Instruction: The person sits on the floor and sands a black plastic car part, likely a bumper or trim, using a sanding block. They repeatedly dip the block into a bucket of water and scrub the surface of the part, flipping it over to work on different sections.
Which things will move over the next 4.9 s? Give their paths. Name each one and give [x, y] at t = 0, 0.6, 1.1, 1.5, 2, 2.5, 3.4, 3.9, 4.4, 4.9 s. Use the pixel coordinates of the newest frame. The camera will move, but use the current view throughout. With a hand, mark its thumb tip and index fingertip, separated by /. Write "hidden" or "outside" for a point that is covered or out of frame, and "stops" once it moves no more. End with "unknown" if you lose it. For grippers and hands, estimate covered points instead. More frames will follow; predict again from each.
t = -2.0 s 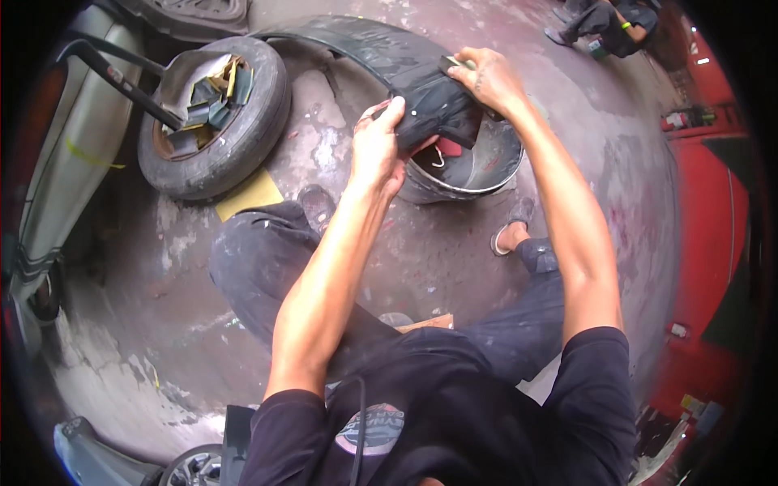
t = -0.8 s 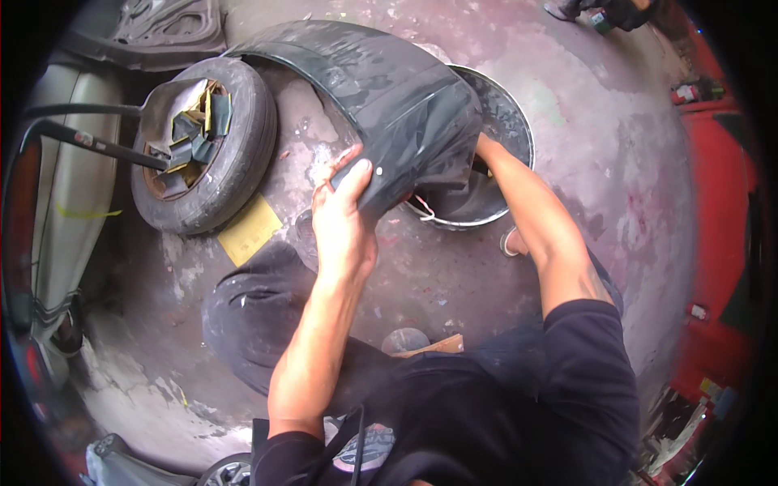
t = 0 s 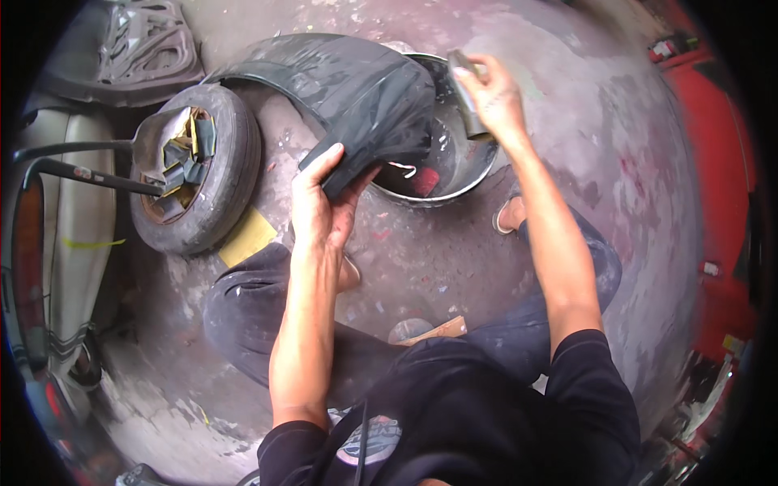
black car fender panel: [353, 87] [351, 89] [350, 92] [354, 94] [357, 93] [356, 93] [330, 87] [331, 86] [339, 89] [338, 92]
sanding block wrapped in sandpaper: [468, 95] [397, 125] [430, 83] [431, 111] [428, 129] [407, 160] [389, 57] [402, 102] [399, 61] [391, 66]
right hand: [453, 73]/[464, 66] [381, 130]/[395, 105] [414, 78]/[429, 60] [422, 119]/[437, 97] [416, 146]/[428, 121] [394, 177]/[407, 142] [389, 63]/[393, 48] [398, 115]/[397, 89] [402, 64]/[403, 47] [392, 75]/[395, 56]

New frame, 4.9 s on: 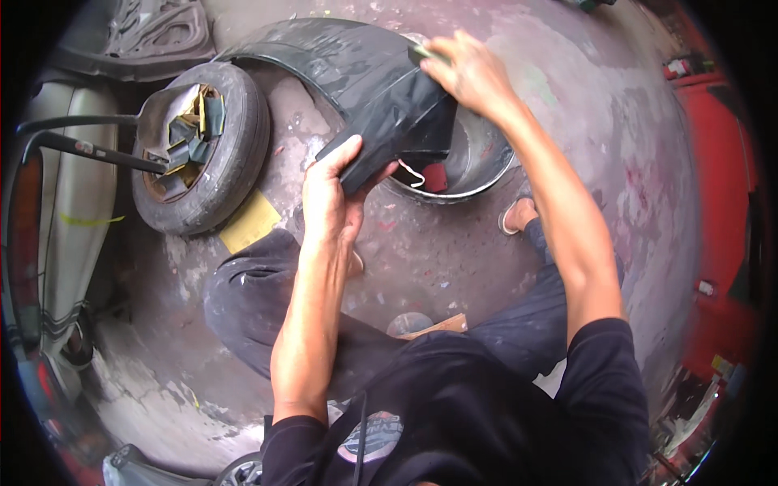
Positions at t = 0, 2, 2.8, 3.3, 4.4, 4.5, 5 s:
black car fender panel: [371, 75] [393, 71] [388, 72] [389, 74] [361, 70] [357, 62] [345, 64]
sanding block wrapped in sandpaper: [424, 56] [420, 37] [432, 40] [465, 91] [413, 73] [357, 131] [367, 114]
left hand: [357, 136]/[370, 132] [336, 154]/[347, 149] [342, 150]/[356, 145] [340, 150]/[348, 144] [305, 131]/[358, 121] [293, 139]/[352, 117] [293, 138]/[362, 107]
right hand: [425, 65]/[429, 46] [428, 43]/[429, 40] [436, 43]/[441, 37] [459, 92]/[467, 76] [422, 92]/[409, 76] [379, 135]/[359, 117] [384, 132]/[357, 111]

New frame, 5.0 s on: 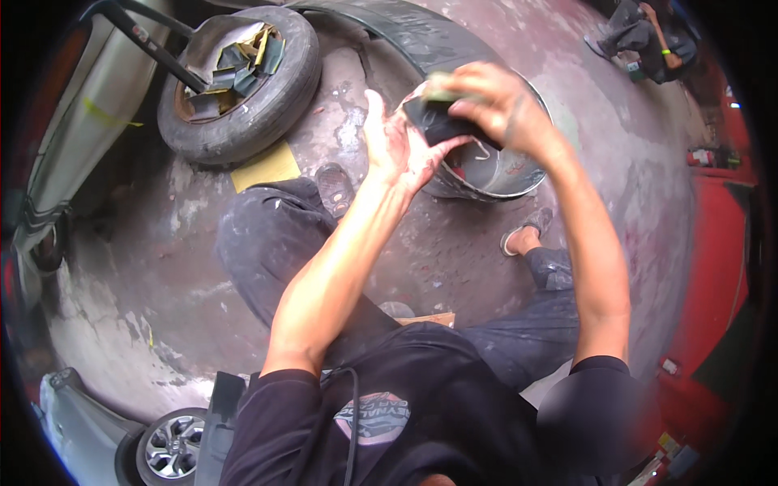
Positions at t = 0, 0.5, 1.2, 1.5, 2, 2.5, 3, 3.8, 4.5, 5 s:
black car fender panel: [435, 46] [438, 46] [413, 38] [413, 38] [439, 46] [449, 52] [445, 49] [439, 48] [458, 59] [458, 61]
sanding block wrapped in sandpaper: [445, 94] [449, 85] [402, 96] [403, 80] [429, 96] [483, 83] [459, 92] [431, 105] [448, 123] [499, 110]
left hand: [365, 91]/[434, 88] [368, 79]/[452, 77] [362, 85]/[445, 70] [362, 87]/[451, 64] [373, 82]/[443, 73] [374, 76]/[443, 83] [374, 79]/[442, 83] [374, 77]/[447, 82] [419, 91]/[432, 87] [415, 90]/[429, 86]
right hand: [454, 114]/[437, 88] [458, 100]/[448, 75] [420, 105]/[410, 83] [422, 95]/[426, 75] [443, 108]/[435, 78] [486, 101]/[471, 78] [476, 107]/[458, 82] [450, 118]/[431, 91] [463, 147]/[459, 118] [489, 136]/[488, 111]

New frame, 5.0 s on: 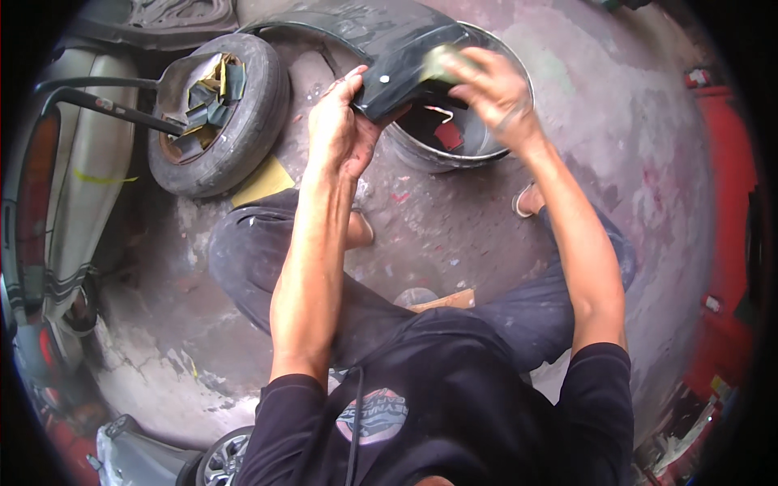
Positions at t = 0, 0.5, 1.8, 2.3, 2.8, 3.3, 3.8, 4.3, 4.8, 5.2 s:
black car fender panel: [389, 34] [373, 33] [383, 31] [375, 32] [368, 35] [381, 32] [372, 33] [395, 32] stops
sanding block wrapped in sandpaper: [445, 68] [428, 44] [471, 33] [431, 48] [419, 65] [477, 36] [410, 66] [482, 96] [464, 107] [472, 95]
left hand: [354, 77]/[370, 69] [381, 91]/[380, 73] [390, 85]/[372, 76] [382, 84]/[372, 79] [373, 90]/[367, 84] [376, 91]/[370, 84] [367, 92]/[362, 86] [421, 111]/[399, 66] [459, 67]/[467, 41] [434, 158]/[447, 108]
right hand: [444, 98]/[432, 73] [441, 57]/[427, 40] [473, 41]/[452, 24] [451, 59]/[429, 43] [448, 70]/[419, 51] [481, 46]/[457, 28] [436, 70]/[412, 54] [504, 75]/[491, 65] [492, 91]/[475, 80] [497, 78]/[480, 68]

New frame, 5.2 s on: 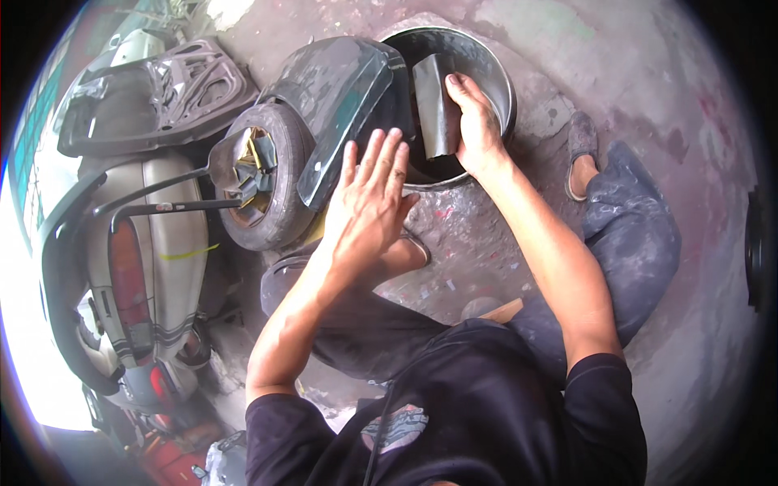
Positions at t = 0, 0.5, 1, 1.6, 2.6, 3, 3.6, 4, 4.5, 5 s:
black car fender panel: [338, 95] [338, 95] [329, 97] [325, 99] [323, 99] [326, 95] [325, 98] [323, 102] [321, 104] [321, 108]
sanding block wrapped in sandpaper: [435, 107] [433, 115] [395, 74] [404, 61] [397, 86] [395, 82] [369, 132] [362, 121] [342, 161] [344, 146]
left hand: [410, 193]/[402, 141] [367, 97]/[362, 72] [314, 164]/[337, 155] [322, 165]/[345, 154] [324, 165]/[342, 156] [325, 165]/[342, 155] [324, 167]/[340, 157] [319, 163]/[341, 151] stops
right hand: [451, 76]/[434, 72] [423, 98]/[428, 78] [387, 101]/[384, 76] [396, 98]/[389, 73] [407, 105]/[395, 80] [405, 104]/[391, 82] [383, 149]/[364, 123] [379, 152]/[355, 128] [359, 183]/[338, 157] [359, 174]/[339, 149]

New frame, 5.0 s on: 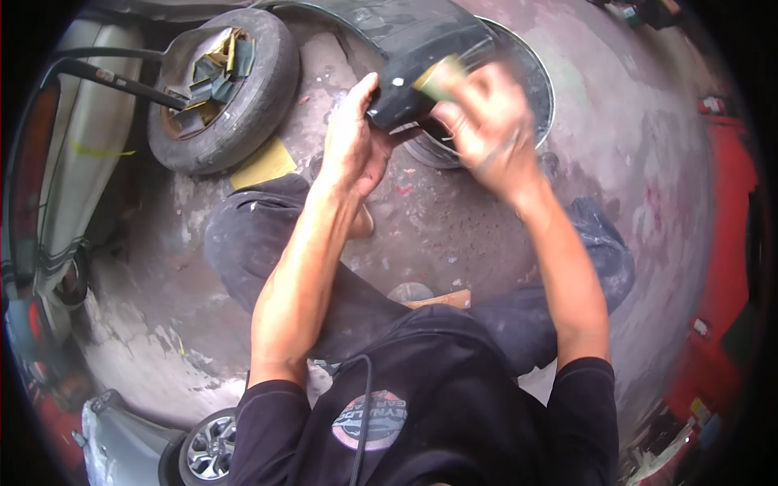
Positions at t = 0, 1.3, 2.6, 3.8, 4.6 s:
black car fender panel: [411, 32] [426, 34] [428, 33] [419, 32] [422, 36]
sanding block wrapped in sandpaper: [441, 80] [503, 122] [465, 103] [498, 92] [460, 114]
left hand: [370, 76]/[401, 77] [386, 83]/[400, 87] stops
right hand: [435, 115]/[435, 80] [483, 112]/[498, 93] [462, 112]/[476, 86] [473, 101]/[491, 77] [451, 125]/[469, 100]

